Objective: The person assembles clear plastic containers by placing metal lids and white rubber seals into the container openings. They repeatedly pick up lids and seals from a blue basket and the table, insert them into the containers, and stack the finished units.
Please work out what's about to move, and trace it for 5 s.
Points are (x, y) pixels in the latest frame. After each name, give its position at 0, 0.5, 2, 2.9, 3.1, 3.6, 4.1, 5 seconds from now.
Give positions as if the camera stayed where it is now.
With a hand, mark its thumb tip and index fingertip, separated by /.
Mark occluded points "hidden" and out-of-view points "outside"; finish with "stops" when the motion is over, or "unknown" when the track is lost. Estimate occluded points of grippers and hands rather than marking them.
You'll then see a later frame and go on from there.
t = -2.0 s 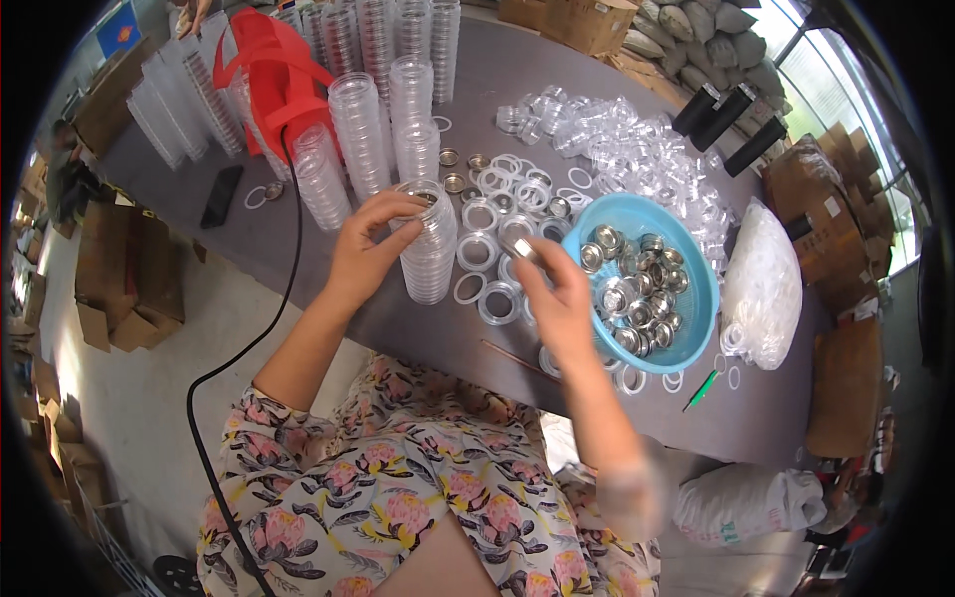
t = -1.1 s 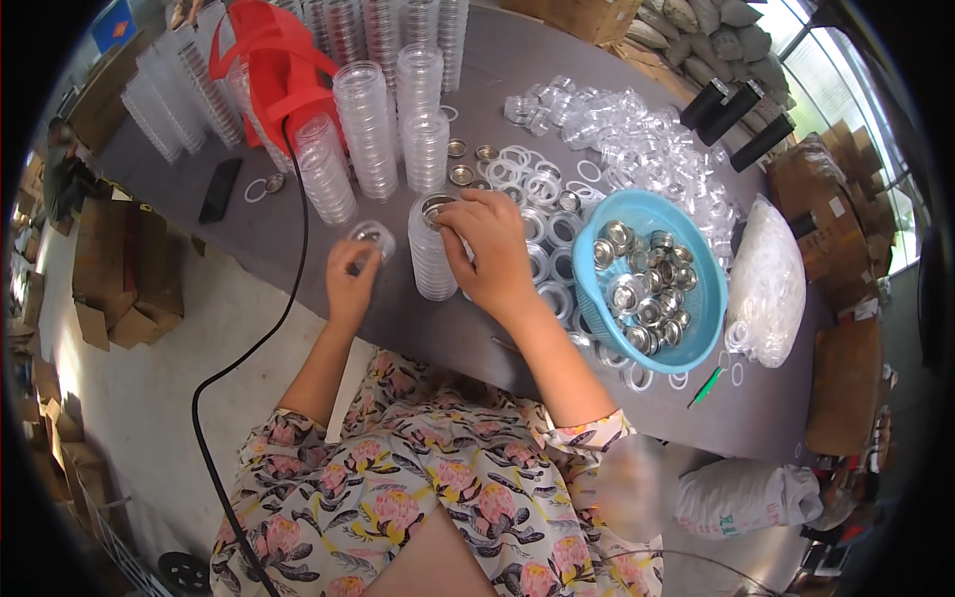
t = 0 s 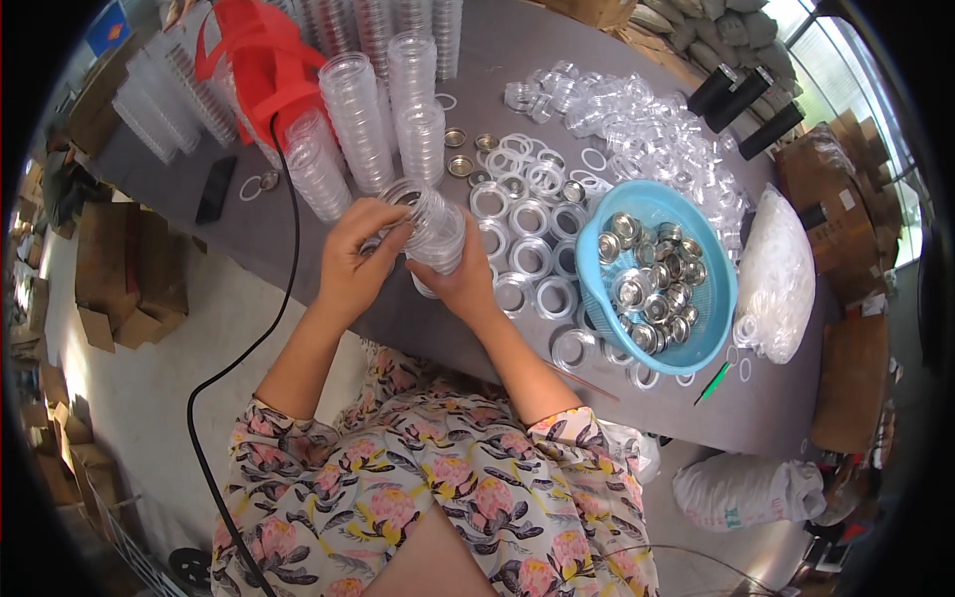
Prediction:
round metal lid: (401, 204) (372, 251) (369, 256) (369, 256) (369, 256) (369, 256) (369, 256) hidden
clear plastic container: (406, 206) (373, 252) (370, 258) (370, 258) (370, 258) (370, 258) (370, 258) hidden
round metal lid: hidden hidden hidden (456, 312) (415, 220) (436, 229) (390, 196) (363, 253)
clear plastic container: hidden (435, 228) (435, 228) (435, 228) (435, 228) (436, 229) (390, 200) (365, 253)
round metal lid: hidden hidden hidden (512, 301) (490, 315) (462, 275) (456, 270) (476, 268)
left hand: (397, 226)/(402, 209) (376, 271)/(378, 257) (359, 301)/(354, 282) (444, 330)/(451, 306) (407, 248)/(408, 226) (427, 263)/(433, 236) (362, 210)/(371, 195) (447, 295)/(465, 280)
right hand: (408, 265)/(454, 204) (462, 284)/(497, 232) (628, 297)/(621, 285) (509, 277)/(496, 274) (484, 282)/(474, 270) (427, 279)/(464, 215) (420, 275)/(455, 219) (520, 246)/(510, 213)

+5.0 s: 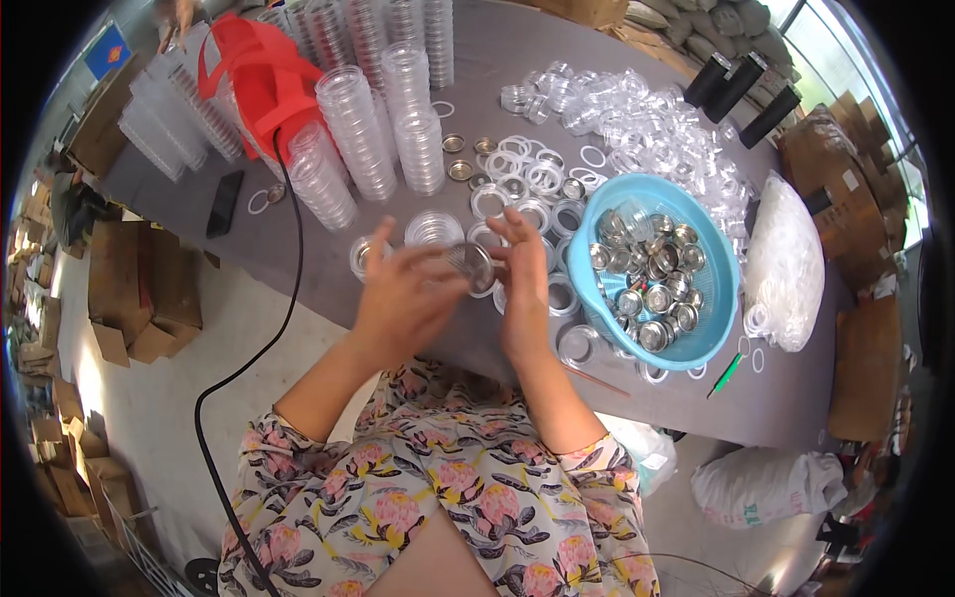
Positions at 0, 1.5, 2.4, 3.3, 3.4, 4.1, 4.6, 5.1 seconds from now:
round metal lid: (475, 266) (364, 252) (366, 251) (366, 251) (366, 251) (366, 251) hidden hidden
clear plastic container: (434, 236) (368, 255) (367, 253) (367, 253) (367, 253) (367, 253) hidden hidden
handful of metal lids: hidden hidden hidden (670, 272) (668, 278) (655, 294) (645, 285) (653, 296)
round metal lid: hidden hidden hidden hidden hidden (635, 284) (422, 232) (438, 245)
left hand: (449, 294)/(465, 278) (364, 269)/(361, 245) (381, 295)/(380, 283) (620, 288)/(612, 240) (646, 275)/(639, 251) (627, 300)/(636, 261) (423, 260)/(422, 242) (436, 275)/(436, 260)
right hand: (518, 243)/(508, 212) (613, 266)/(621, 247) (620, 321)/(617, 285) (700, 256)/(677, 232) (693, 264)/(673, 238) (683, 279)/(659, 261) (672, 261)/(659, 256) (675, 278)/(667, 265)

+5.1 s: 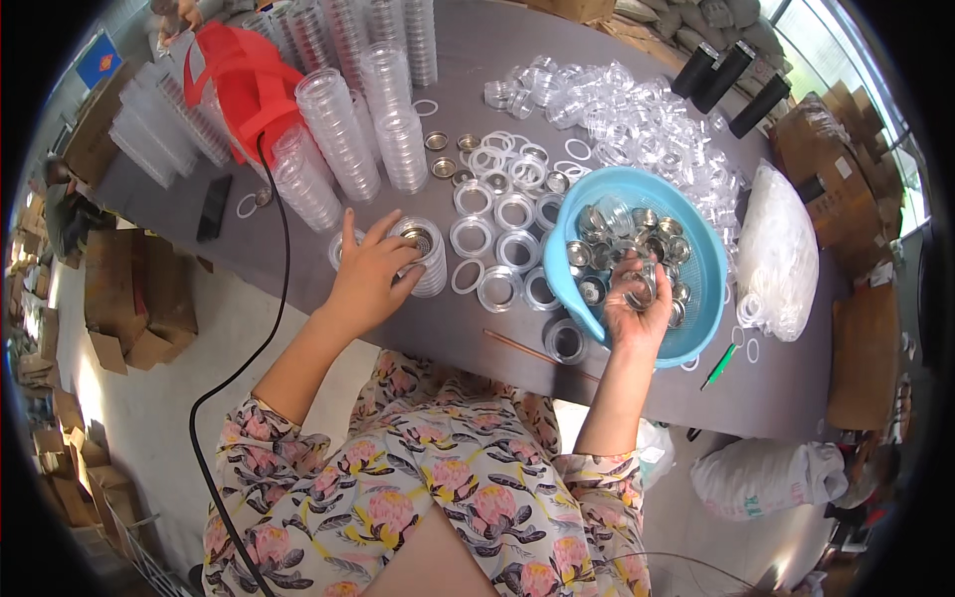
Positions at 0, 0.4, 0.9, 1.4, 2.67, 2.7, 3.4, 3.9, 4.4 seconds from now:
handful of metal lids: (639, 287) (622, 285) (622, 285) (477, 337) hidden hidden (462, 337) hidden hidden
round metal lid: (416, 242) (401, 228) (345, 243) (351, 245) hidden hidden hidden hidden hidden
clear plastic container: (416, 243) (405, 231) (348, 245) (352, 246) hidden hidden hidden hidden hidden
clear container with metal lid: hidden hidden hidden hidden (349, 216) (343, 220) (341, 239) stops
round metal lid: hidden hidden hidden hidden hidden hidden (443, 310) (415, 252) (414, 260)
left hand: (416, 273)/(416, 257) (393, 243)/(396, 236) (349, 267)/(347, 256) (460, 328)/(485, 285) (343, 239)/(344, 228) (340, 242)/(341, 229) (440, 324)/(445, 296) (415, 290)/(421, 266) (414, 288)/(422, 272)
right hand: (660, 267)/(652, 254) (654, 260)/(646, 246) (664, 264)/(643, 253) (482, 267)/(455, 277) (412, 287)/(442, 249) (412, 286)/(442, 250) (472, 270)/(445, 272) (424, 294)/(451, 246) (411, 298)/(441, 243)

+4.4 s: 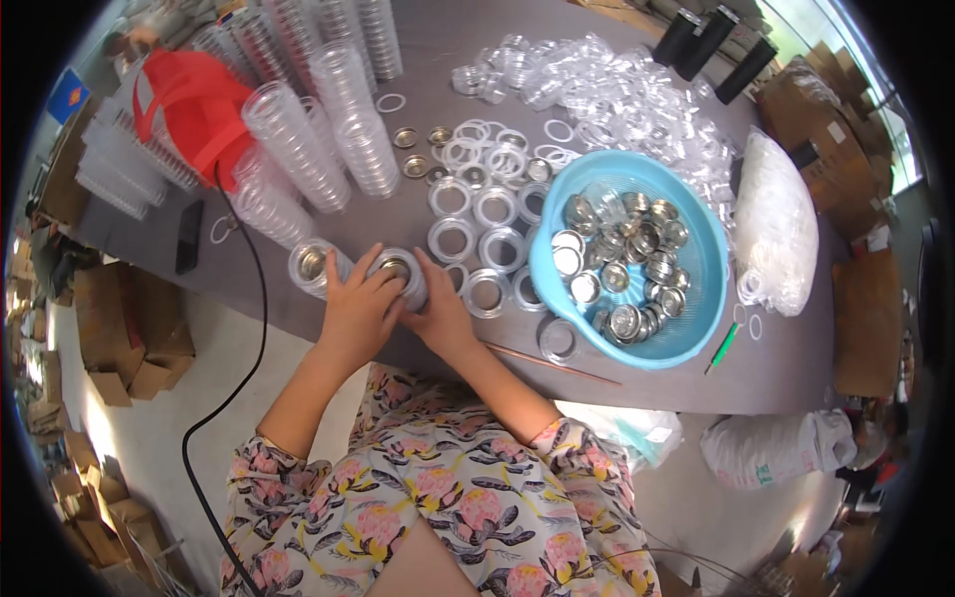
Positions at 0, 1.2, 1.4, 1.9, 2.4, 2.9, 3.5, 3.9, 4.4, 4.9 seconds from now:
round metal lid: (392, 273) (303, 260) (303, 260) (303, 260) (303, 260) (303, 260) hidden hidden hidden hidden
clear plastic container: (395, 275) (305, 261) (305, 261) (305, 261) (305, 261) (305, 261) hidden hidden hidden hidden
round metal lid: hidden (452, 308) (382, 284) (398, 274) (397, 274) (398, 274) (293, 253) stops
clear plastic container: hidden (398, 275) (398, 275) (398, 275) (398, 277) (399, 277) (295, 256) stops
left hand: (396, 303)/(402, 285) (427, 336)/(443, 314) (386, 277)/(389, 260) (395, 287)/(398, 260) (395, 304)/(405, 280) (399, 304)/(407, 285) (300, 280)/(301, 258) (307, 288)/(298, 254) (336, 308)/(333, 286) (414, 337)/(421, 312)
right hand: (396, 310)/(421, 249) (459, 269)/(438, 270) (438, 279)/(420, 273) (453, 280)/(444, 271) (405, 312)/(428, 256) (397, 312)/(423, 254) (400, 306)/(424, 255) (573, 247)/(574, 225) (581, 289)/(577, 271) (624, 217)/(612, 200)

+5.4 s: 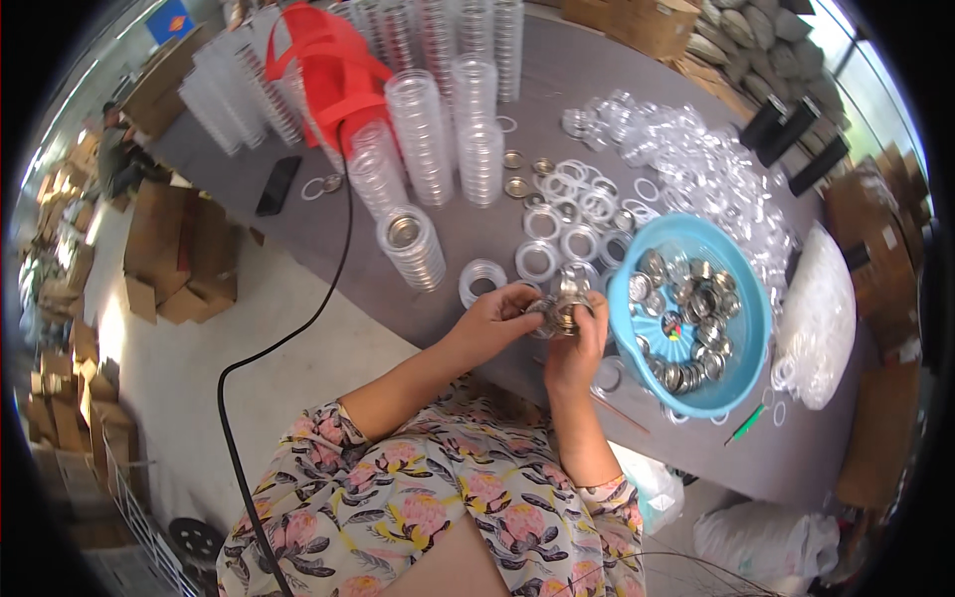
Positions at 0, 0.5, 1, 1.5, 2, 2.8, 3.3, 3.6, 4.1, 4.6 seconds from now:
stack of clear plastic containers: (482, 284) (482, 284) (482, 284) (482, 284) (482, 284) (482, 284) (482, 284) (482, 284) (482, 284) (494, 301)
handful of metal lids: (569, 300) (542, 320) (531, 325) (532, 330) (499, 339) (486, 321) (489, 327) (502, 348) (502, 347) hidden
round metal lid: hidden (518, 306) (493, 305) (476, 282) (473, 283) (440, 247) (399, 218) (388, 218) stops
clear plastic container: (482, 281) (482, 281) (482, 281) (482, 281) (483, 282) (447, 247) (403, 221) (389, 220) stops
round metal lid: hidden hidden hidden hidden hidden hidden hidden (481, 320) (467, 266) (477, 296)
clear plastic container: hidden hidden hidden hidden hidden (475, 268) (475, 268) (475, 268) (475, 268) (485, 296)
left hand: (540, 320)/(546, 299) (518, 315)/(517, 295) (489, 321)/(492, 300) (479, 307)/(481, 281) (480, 310)/(487, 287) (429, 254)/(434, 236) (401, 245)/(409, 215) (466, 337)/(484, 318) (475, 289)/(474, 279) (476, 308)/(478, 301)
right hand: (582, 307)/(582, 292) (541, 310)/(514, 297) (540, 312)/(520, 302) (545, 306)/(532, 307) (484, 327)/(486, 322) (471, 323)/(482, 309) (475, 325)/(481, 309) (488, 331)/(477, 318) (498, 319)/(493, 312) (472, 329)/(513, 292)

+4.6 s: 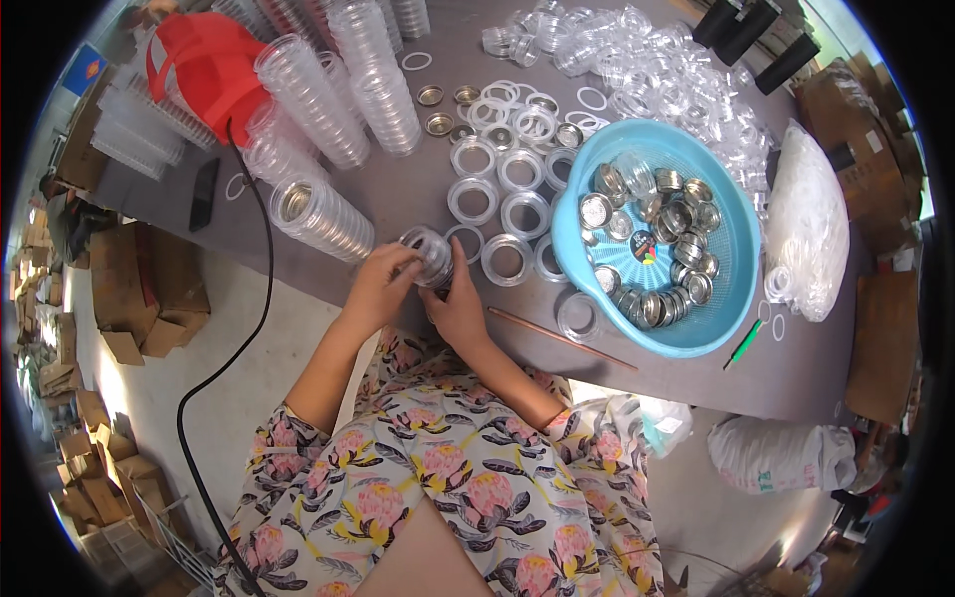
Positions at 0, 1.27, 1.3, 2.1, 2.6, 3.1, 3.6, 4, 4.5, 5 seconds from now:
stack of clear containers with metal lids: (324, 219) (324, 219) (324, 219) (324, 219) (324, 219) (324, 219) (324, 219) (324, 216) (343, 214) (485, 13)
handful of metal lids: hidden (477, 318) (476, 318) (465, 330) (473, 329) (476, 329) (408, 281) hidden hidden hidden
round metal lid: (418, 254) (287, 194) (287, 194) (287, 194) hidden hidden hidden hidden hidden hidden
clear plastic container: (422, 254) (289, 195) (289, 195) (289, 195) hidden hidden hidden hidden hidden hidden
round metal lid: hidden (474, 313) (473, 313) (444, 273) (321, 197) (267, 174) (287, 181) (303, 181) (331, 174) outside
clear plastic container: (433, 269) (454, 271) (454, 271) (444, 275) (336, 198) (275, 172) (297, 180) (310, 182) (337, 176) outside
left hand: (416, 268)/(418, 260) (456, 345)/(472, 330) (455, 346)/(471, 333) (440, 303)/(446, 282) (324, 250)/(327, 224) (270, 204)/(272, 182) (295, 219)/(293, 183) (366, 258)/(315, 226) (393, 256)/(354, 223) (499, 105)/(458, 58)
right hand: (422, 290)/(458, 239) (495, 274)/(476, 262) (494, 273)/(475, 261) (456, 305)/(473, 275) (473, 300)/(481, 275) (474, 301)/(481, 275) (389, 271)/(381, 212) (315, 227)/(293, 196) (340, 228)/(304, 196) outside

